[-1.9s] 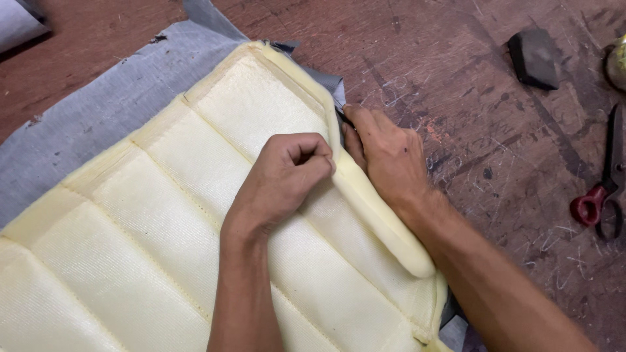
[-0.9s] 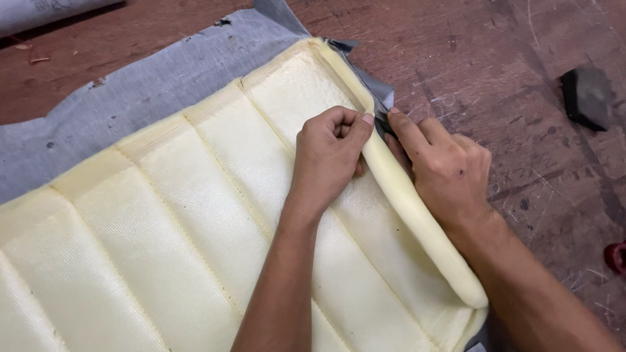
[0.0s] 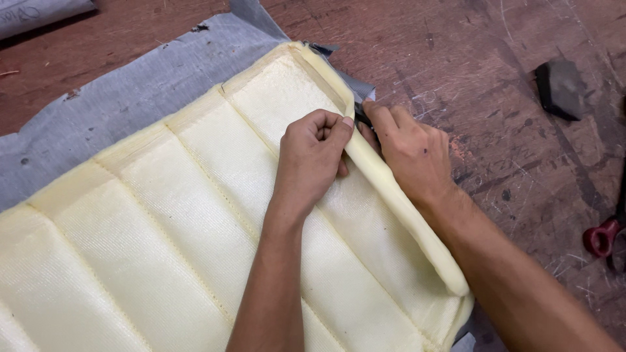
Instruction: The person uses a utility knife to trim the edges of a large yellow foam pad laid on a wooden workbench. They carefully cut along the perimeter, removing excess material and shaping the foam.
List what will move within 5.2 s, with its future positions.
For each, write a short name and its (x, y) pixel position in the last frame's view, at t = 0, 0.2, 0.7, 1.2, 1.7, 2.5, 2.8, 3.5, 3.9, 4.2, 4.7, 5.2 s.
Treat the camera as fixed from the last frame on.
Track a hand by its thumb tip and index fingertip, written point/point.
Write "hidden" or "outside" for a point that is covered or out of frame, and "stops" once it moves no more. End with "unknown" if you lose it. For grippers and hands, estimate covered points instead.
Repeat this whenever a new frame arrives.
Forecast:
small blue-handled snips: (364, 117) (363, 115) (358, 110) (353, 103) (346, 95) (331, 98) (333, 99) (341, 102) (333, 93) (332, 94) (331, 81) (321, 75)
left hand: (350, 118)/(354, 133) (346, 116)/(352, 129) (340, 112)/(349, 126) (334, 112)/(342, 126) (319, 109)/(326, 117) (317, 99)/(307, 91) (319, 95)/(312, 87) (322, 99)/(315, 91) (318, 97)/(313, 91) (302, 96)/(297, 94) (298, 99)/(282, 80) (319, 105)/(301, 73)
right hand: (360, 124)/(367, 105) (362, 124)/(367, 105) (356, 116)/(361, 100) (346, 107)/(353, 87) (344, 102)/(348, 87) (338, 112)/(338, 81) (337, 110)/(337, 83) (337, 108)/(343, 76) (333, 102)/(338, 77) (333, 104)/(338, 84) (333, 90)/(337, 76) (324, 86)/(334, 71)

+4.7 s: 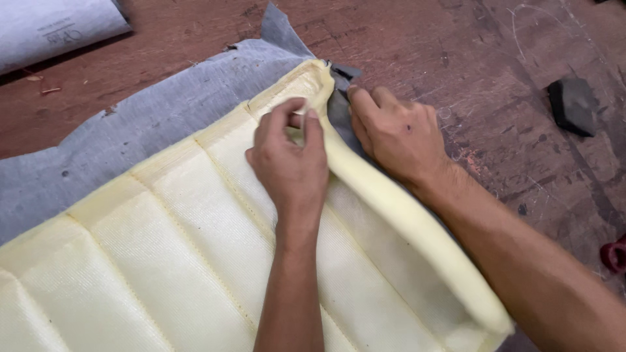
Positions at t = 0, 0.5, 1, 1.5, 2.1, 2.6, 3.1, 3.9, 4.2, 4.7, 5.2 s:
small blue-handled snips: (348, 100) (339, 93) (341, 91) (335, 92) (348, 90) (364, 160) (363, 152) (371, 78) (371, 81) (371, 76) (368, 80)
left hand: (317, 117)/(303, 99) (337, 123)/(321, 93) (331, 120)/(312, 92) (300, 119)/(277, 94) (313, 120)/(293, 92) (320, 127)/(315, 99) (336, 82)/(322, 68) (334, 83)/(330, 85) (337, 84)/(331, 86) (339, 98)/(331, 93) (337, 108)/(330, 101)
right hand: (351, 108)/(354, 95) (342, 104)/(351, 90) (342, 104)/(351, 85) (339, 105)/(345, 91) (350, 102)/(356, 93) (349, 155)/(359, 133) (353, 139)/(354, 127) (352, 74)/(369, 65) (359, 80)/(371, 61) (352, 77)/(349, 78) (349, 88)/(348, 85)

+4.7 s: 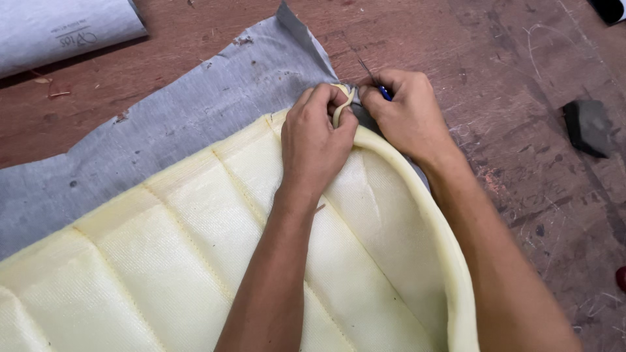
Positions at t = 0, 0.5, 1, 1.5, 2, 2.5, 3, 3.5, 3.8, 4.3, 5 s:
small blue-handled snips: (381, 89) (379, 93) (382, 107) (415, 46) (390, 96) (386, 132) (389, 134) (409, 110) (393, 129) (398, 112) (392, 127)
left hand: (349, 110)/(341, 104) (348, 119)/(340, 112) (347, 101)/(339, 92) (342, 108)/(343, 93) (342, 110)/(343, 92) (338, 113)/(342, 96) (339, 110)/(339, 100) (354, 99)/(352, 89) (356, 103)/(350, 91) (352, 106)/(345, 100) (356, 104)/(352, 86)
right hand: (363, 89)/(359, 90) (359, 100)/(358, 97) (361, 104)/(364, 99) (384, 53)/(396, 72) (361, 92)/(365, 90) (355, 130)/(362, 121) (356, 129)/(365, 122) (379, 106)/(388, 102) (361, 119)/(372, 107) (369, 108)/(370, 100) (365, 118)/(372, 113)

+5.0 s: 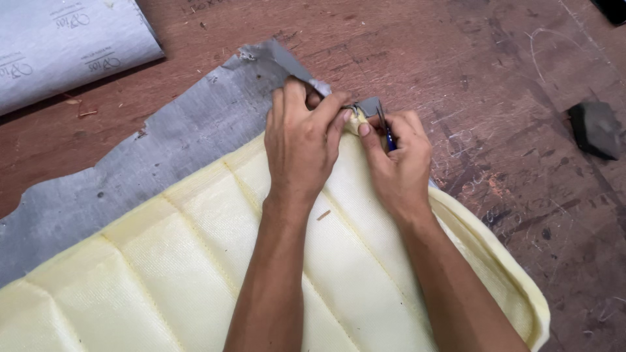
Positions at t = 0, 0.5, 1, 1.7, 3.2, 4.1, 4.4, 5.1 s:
yellow foam pad with grey fabric backing: (260, 250) (253, 250) (256, 253) (255, 255) (252, 264) (255, 263) (256, 262) (256, 257)
small blue-handled snips: (388, 135) (377, 136) (407, 134) (388, 158) (375, 170) (366, 154) (364, 152) (379, 159)
left hand: (351, 115)/(346, 99) (336, 119)/(348, 102) (344, 112)/(342, 105) (340, 123)/(346, 110) (350, 132)/(346, 135) (347, 154)/(346, 147) (348, 151)/(344, 147) (343, 138)/(337, 134)
right hand: (361, 128)/(368, 122) (354, 129)/(361, 125) (376, 125)/(388, 110) (395, 129)/(357, 131) (356, 166)/(361, 152) (375, 152)/(366, 163) (375, 150)/(365, 163) (382, 139)/(363, 154)

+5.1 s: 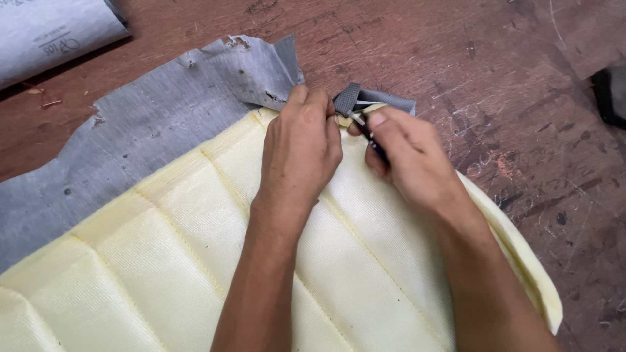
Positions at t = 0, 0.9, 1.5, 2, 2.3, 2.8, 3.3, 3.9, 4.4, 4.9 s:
small blue-handled snips: (372, 139) (390, 114) (394, 121) (392, 117) (397, 112) (374, 144) stops
left hand: (333, 117)/(326, 113) (341, 116)/(342, 110) (354, 113)/(339, 113) (348, 103)/(339, 109) (345, 105)/(338, 109) (348, 103)/(339, 107) (347, 103)/(340, 107) (350, 104)/(345, 108) (340, 101)/(340, 90) (343, 105)/(350, 103)
right hand: (373, 116)/(355, 133) (367, 107)/(370, 106) (367, 109)/(373, 106) (365, 107)/(369, 103) (364, 106)/(370, 90) (385, 114)/(355, 143) (375, 118)/(353, 143) (376, 116)/(353, 139) (374, 117)/(354, 140) (371, 117)/(357, 142)

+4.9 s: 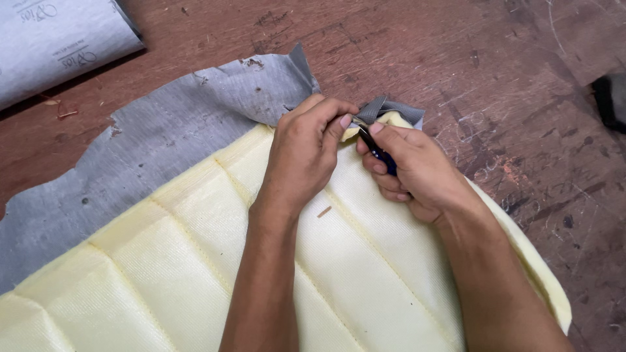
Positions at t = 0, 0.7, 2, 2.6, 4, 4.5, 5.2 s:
small blue-handled snips: (378, 149) (422, 133) (412, 127) (385, 152) (376, 130) (379, 143) (382, 139)
left hand: (349, 114)/(356, 112) (350, 111)/(342, 99) (364, 109)/(347, 108) (358, 104)/(343, 108) (345, 105)/(340, 98) (352, 98)/(351, 99) (363, 103)/(360, 104)
right hand: (376, 125)/(363, 149) (380, 123)/(395, 109) (378, 116)/(390, 98) (366, 137)/(376, 129) (386, 111)/(353, 119) (386, 116)/(359, 139) (388, 108)/(365, 139)

